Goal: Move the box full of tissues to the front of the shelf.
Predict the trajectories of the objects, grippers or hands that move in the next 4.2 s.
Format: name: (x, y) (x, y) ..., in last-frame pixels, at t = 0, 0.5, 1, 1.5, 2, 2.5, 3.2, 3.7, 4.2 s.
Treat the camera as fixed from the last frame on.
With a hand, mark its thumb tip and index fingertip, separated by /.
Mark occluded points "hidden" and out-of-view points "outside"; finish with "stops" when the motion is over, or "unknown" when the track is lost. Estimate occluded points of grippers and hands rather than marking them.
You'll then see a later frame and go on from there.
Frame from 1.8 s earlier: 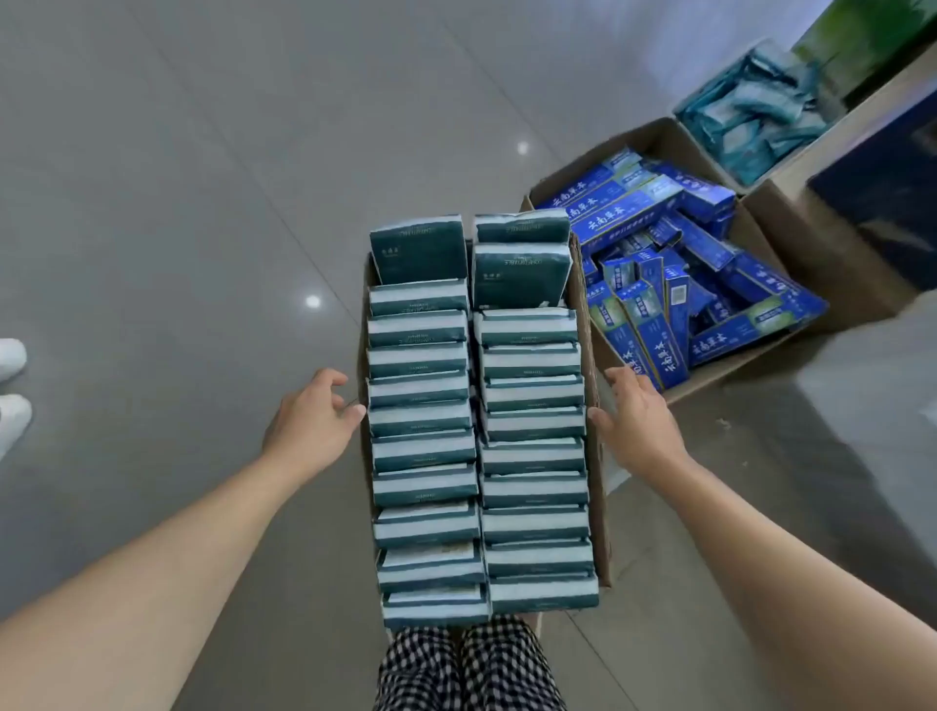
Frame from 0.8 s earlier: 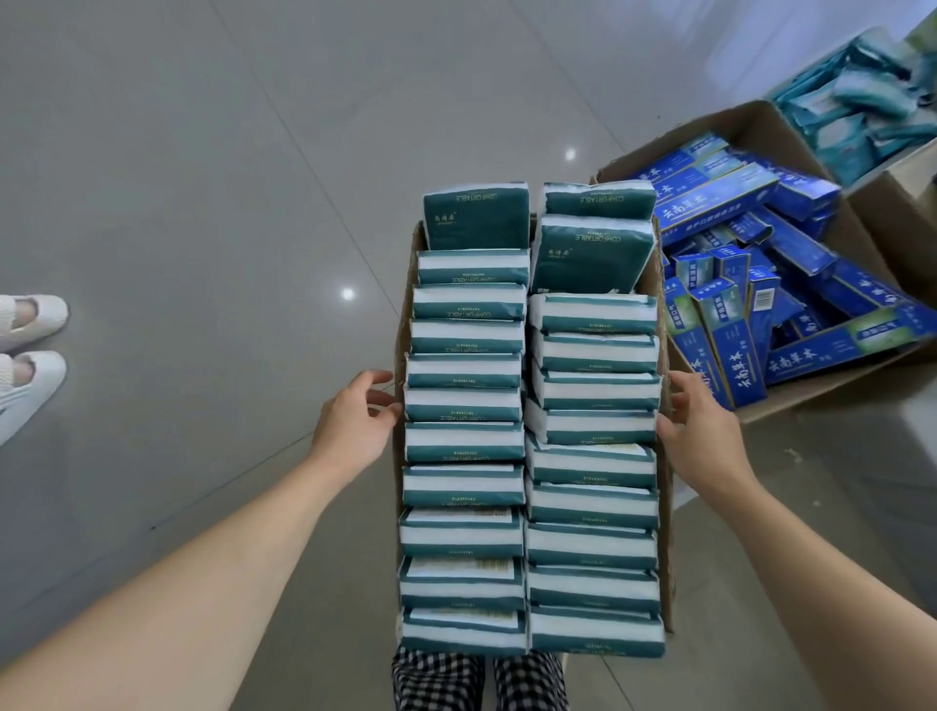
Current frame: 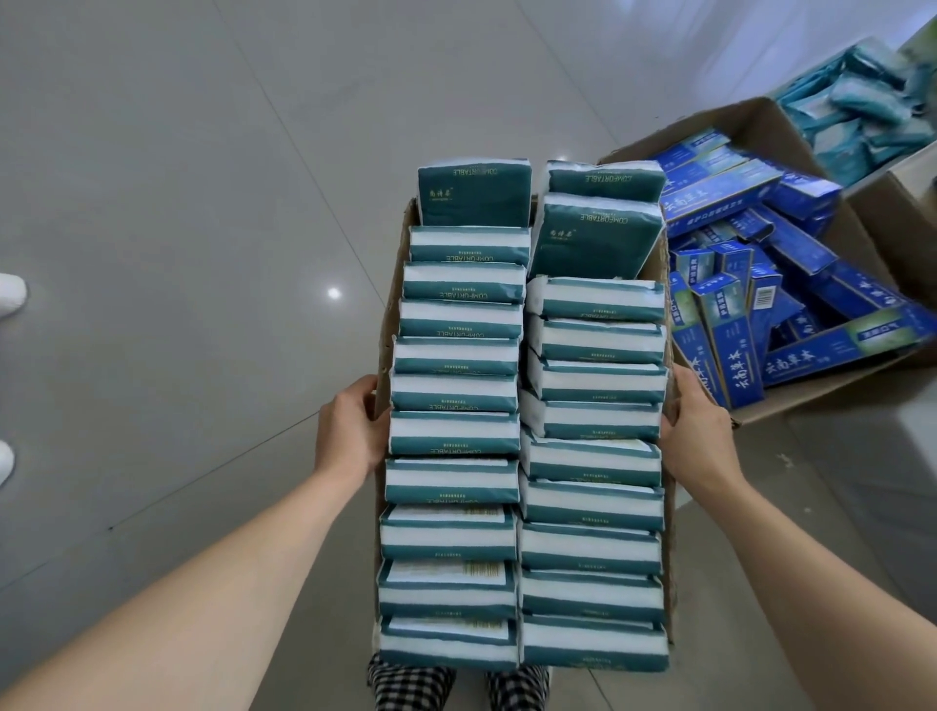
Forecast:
green tissue pack: (474, 194) (474, 194) (472, 81) hidden hidden hidden hidden hidden hidden
green tissue pack: (605, 180) (604, 182) (656, 83) hidden hidden hidden hidden hidden hidden
green tissue pack: (468, 245) (470, 246) (465, 141) hidden hidden hidden hidden hidden hidden
green tissue pack: (594, 236) (596, 237) (640, 155) hidden hidden hidden hidden hidden hidden
green tissue pack: (464, 281) (466, 284) (457, 197) hidden hidden hidden hidden hidden hidden
green tissue pack: (596, 299) (595, 300) (639, 241) hidden hidden hidden hidden hidden hidden
green tissue pack: (460, 320) (465, 322) (451, 253) hidden hidden hidden hidden hidden hidden
green tissue pack: (597, 340) (595, 342) (638, 301) hidden hidden hidden hidden hidden hidden
left hand: (405, 403)/(404, 396) (397, 400)/(398, 406) (346, 372)/(347, 384) unknown
right hand: (646, 402)/(655, 365) (650, 405)/(657, 373) (700, 392)/(706, 358) unknown

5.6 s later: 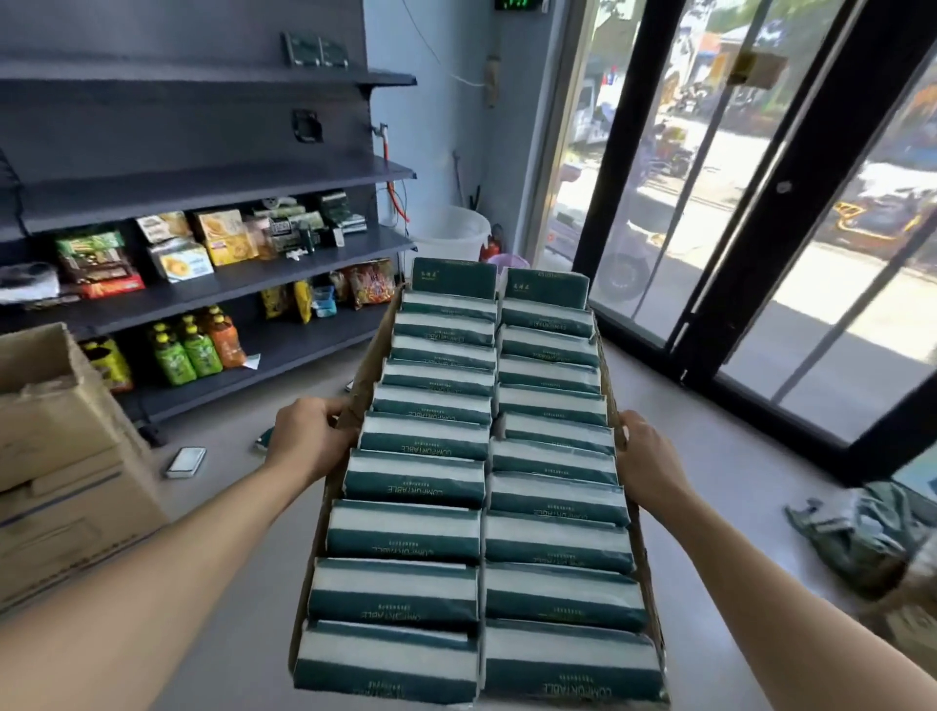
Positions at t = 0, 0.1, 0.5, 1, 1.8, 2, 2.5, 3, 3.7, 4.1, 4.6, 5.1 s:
cardboard box of tissue packs: (489, 469) (488, 433) (457, 341) (439, 284) (434, 256) (433, 259) (434, 277) (435, 287) (440, 291) (441, 289) stops
green tissue pack: (454, 279) (447, 254) (419, 195) (414, 162) (419, 160) (423, 166) (428, 193) (428, 207) (429, 210) (429, 209) (429, 206) (425, 188)
green tissue pack: (546, 287) (532, 258) (482, 198) (460, 167) (452, 163) (455, 170) (456, 196) (455, 209) (455, 212) (455, 211) (455, 209) (448, 190)
green tissue pack: (448, 306) (443, 282) (417, 221) (413, 185) (418, 180) (422, 185) (425, 210) (426, 223) (427, 225) (428, 225) (428, 222) (427, 214)
green tissue pack: (548, 318) (533, 289) (486, 224) (466, 190) (456, 183) (457, 189) (457, 214) (457, 226) (458, 228) (458, 227) (459, 225) (455, 218)
green tissue pack: (444, 328) (441, 301) (416, 235) (411, 195) (416, 187) (419, 191) (423, 216) (424, 228) (424, 231) (425, 231) (426, 228) (425, 219)
green tissue pack: (549, 346) (537, 312) (488, 239) (465, 200) (454, 188) (455, 195) (455, 219) stops
green tissue pack: (441, 352) (440, 321) (416, 249) (409, 204) (415, 192) (417, 196) (421, 222) (422, 233) (422, 236) (422, 235) (423, 233) (422, 222)
green tissue pack: (549, 374) (539, 337) (490, 255) (464, 209) (453, 195) (453, 200) (453, 225) (453, 236) (455, 239) (455, 238) (455, 235) (453, 230)
left hand: (358, 409)/(359, 418) (370, 371)/(371, 387) (363, 281)/(365, 295) (371, 217)/(372, 226) (387, 202)/(388, 203) (390, 202)/(390, 205) (397, 228)/(399, 228) (399, 240)/(400, 240) (400, 245)/(401, 244) (400, 243)/(401, 243) (400, 239)/(400, 242) (400, 205)/(399, 206)
right hand: (609, 440)/(608, 431) (594, 392)/(592, 385) (533, 292)/(529, 287) (492, 235)/(493, 233) (476, 211)/(475, 210) (472, 215)/(473, 215) (470, 236)/(472, 235) (467, 248)/(469, 247) (468, 250)/(472, 248) (467, 249)/(472, 249) (468, 243)/(472, 244) (458, 210)/(465, 206)

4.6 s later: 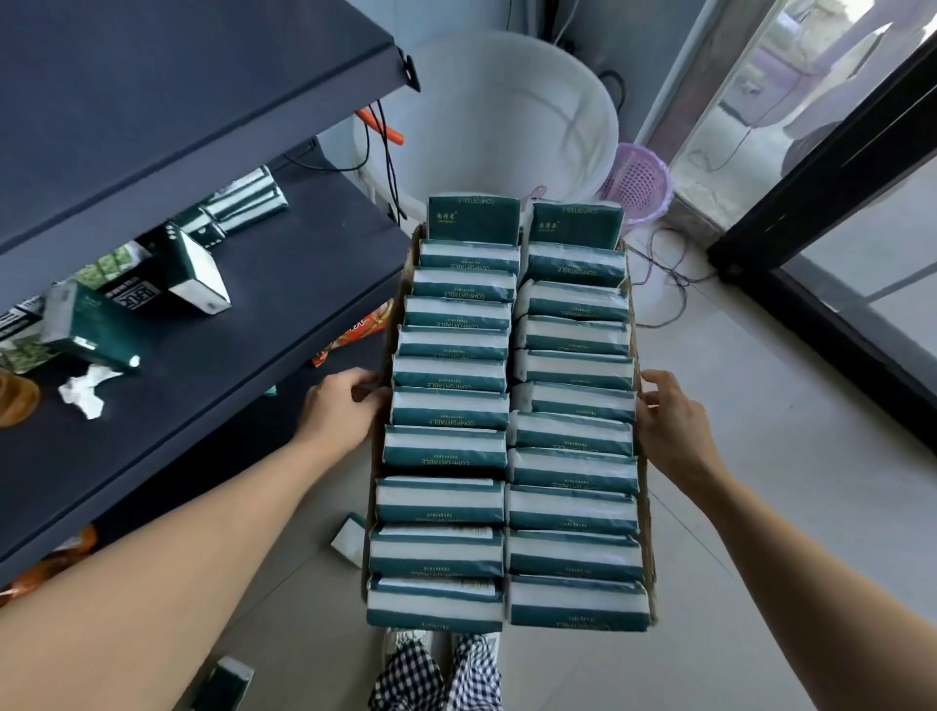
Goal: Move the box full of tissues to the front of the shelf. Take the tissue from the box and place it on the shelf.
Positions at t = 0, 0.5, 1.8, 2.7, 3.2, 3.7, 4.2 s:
green tissue pack: (473, 218) (462, 204) (481, 222) outside hidden hidden hidden
green tissue pack: (575, 224) (575, 210) (561, 235) outside hidden hidden hidden
left hand: (385, 385)/(384, 375) (359, 339)/(355, 316) (462, 228)/(475, 192) outside unknown
right hand: (626, 394)/(634, 375) (640, 367)/(662, 314) (576, 233)/(565, 201) outside unknown

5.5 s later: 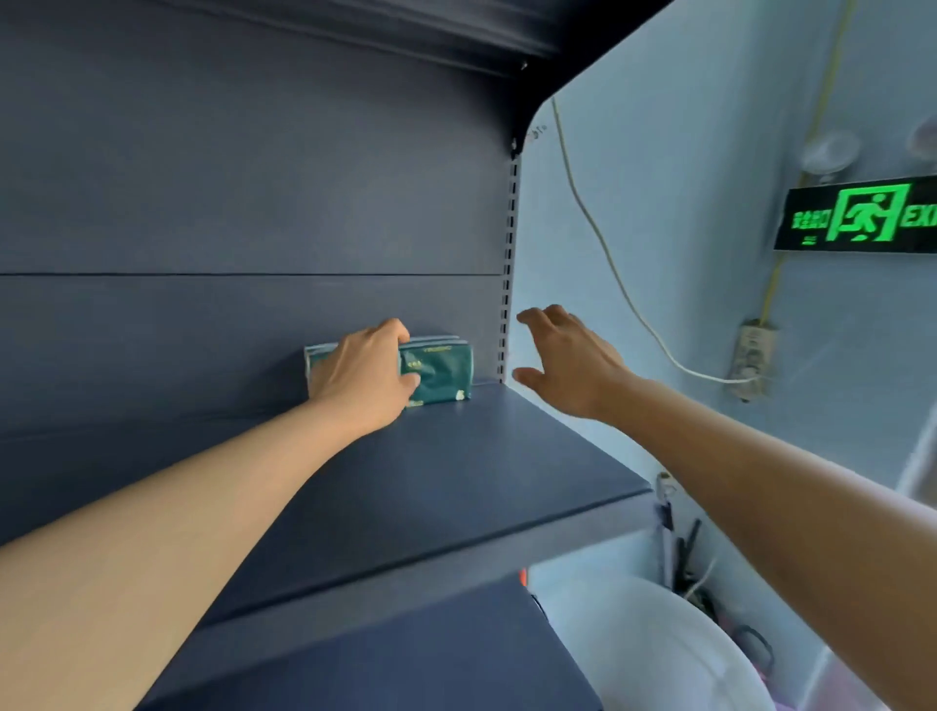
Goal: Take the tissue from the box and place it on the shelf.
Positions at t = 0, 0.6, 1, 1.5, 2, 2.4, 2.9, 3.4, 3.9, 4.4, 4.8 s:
green tissue pack: outside outside outside outside outside outside (560, 676) (374, 432) (358, 388) stops
green tissue pack: outside outside outside outside outside outside (805, 696) (549, 414) (454, 382) (442, 379) (441, 378)
left hand: (413, 366)/(403, 329) outside outside outside outside outside (539, 646)/(543, 628) (358, 401)/(356, 387) (343, 363)/(346, 348) (342, 393)/(321, 341) (340, 390)/(325, 348)
right hand: (513, 364)/(520, 309) outside/(812, 687) outside outside outside outside (824, 656)/(807, 608) (560, 384)/(561, 363) (459, 363)/(454, 345) (448, 377)/(450, 323) (441, 372)/(450, 336)

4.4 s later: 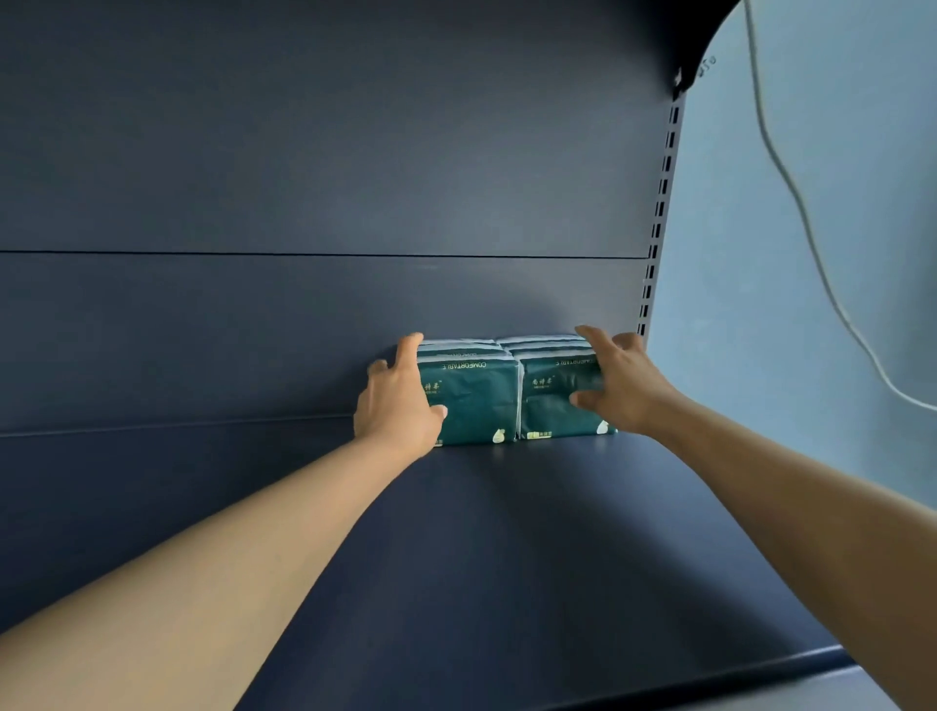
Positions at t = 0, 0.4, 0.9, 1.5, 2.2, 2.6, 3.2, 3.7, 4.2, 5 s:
green tissue pack: outside outside outside outside outside outside outside outside outside (479, 420)
green tissue pack: outside outside outside outside outside outside outside outside hidden (660, 426)
left hand: (439, 405)/(417, 338) (437, 401)/(421, 347) (487, 380)/(448, 322) outside outside outside outside outside outside (460, 376)/(461, 362)
right hand: (573, 392)/(578, 322) (563, 385)/(575, 338) (651, 388)/(688, 299) outside outside outside outside outside unknown

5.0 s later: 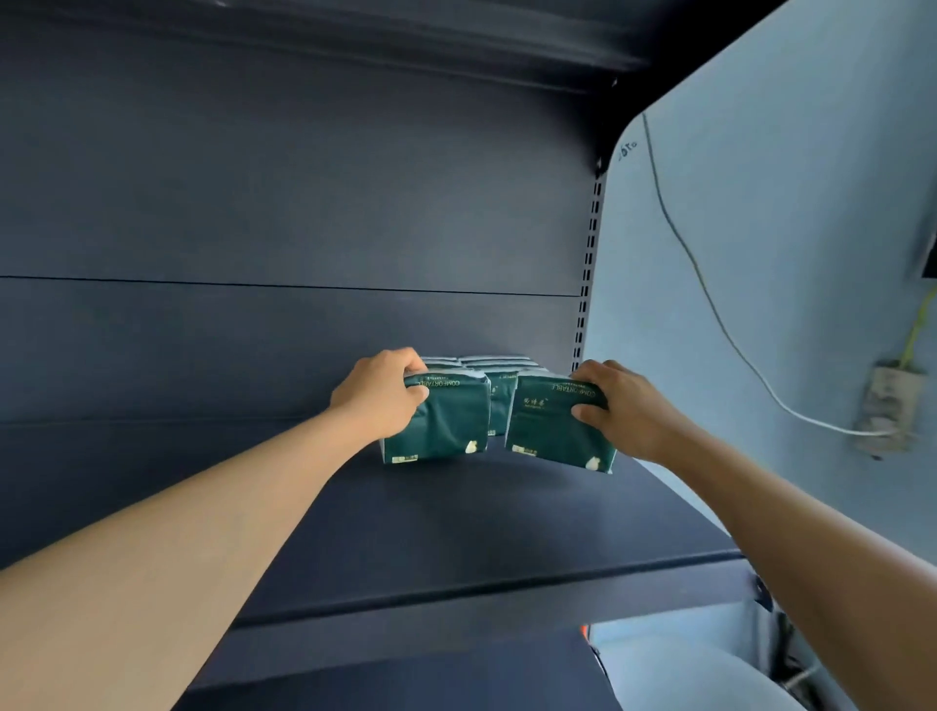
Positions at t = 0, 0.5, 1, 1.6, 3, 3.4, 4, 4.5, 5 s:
green tissue pack: (561, 422) (518, 412) (515, 409) (523, 412) stops
green tissue pack: hidden hidden hidden hidden outside outside outside outside (523, 640)
green tissue pack: hidden hidden hidden hidden outside outside outside outside (775, 630)
left hand: (421, 384)/(423, 374) (418, 410)/(408, 366) (412, 414)/(393, 375) (439, 410)/(407, 379) outside outside outside outside (468, 581)/(487, 567)
right hand: (574, 399)/(568, 378) (522, 412)/(523, 359) (519, 410)/(531, 366) (573, 423)/(592, 365) outside outside outside outside (852, 606)/(815, 560)

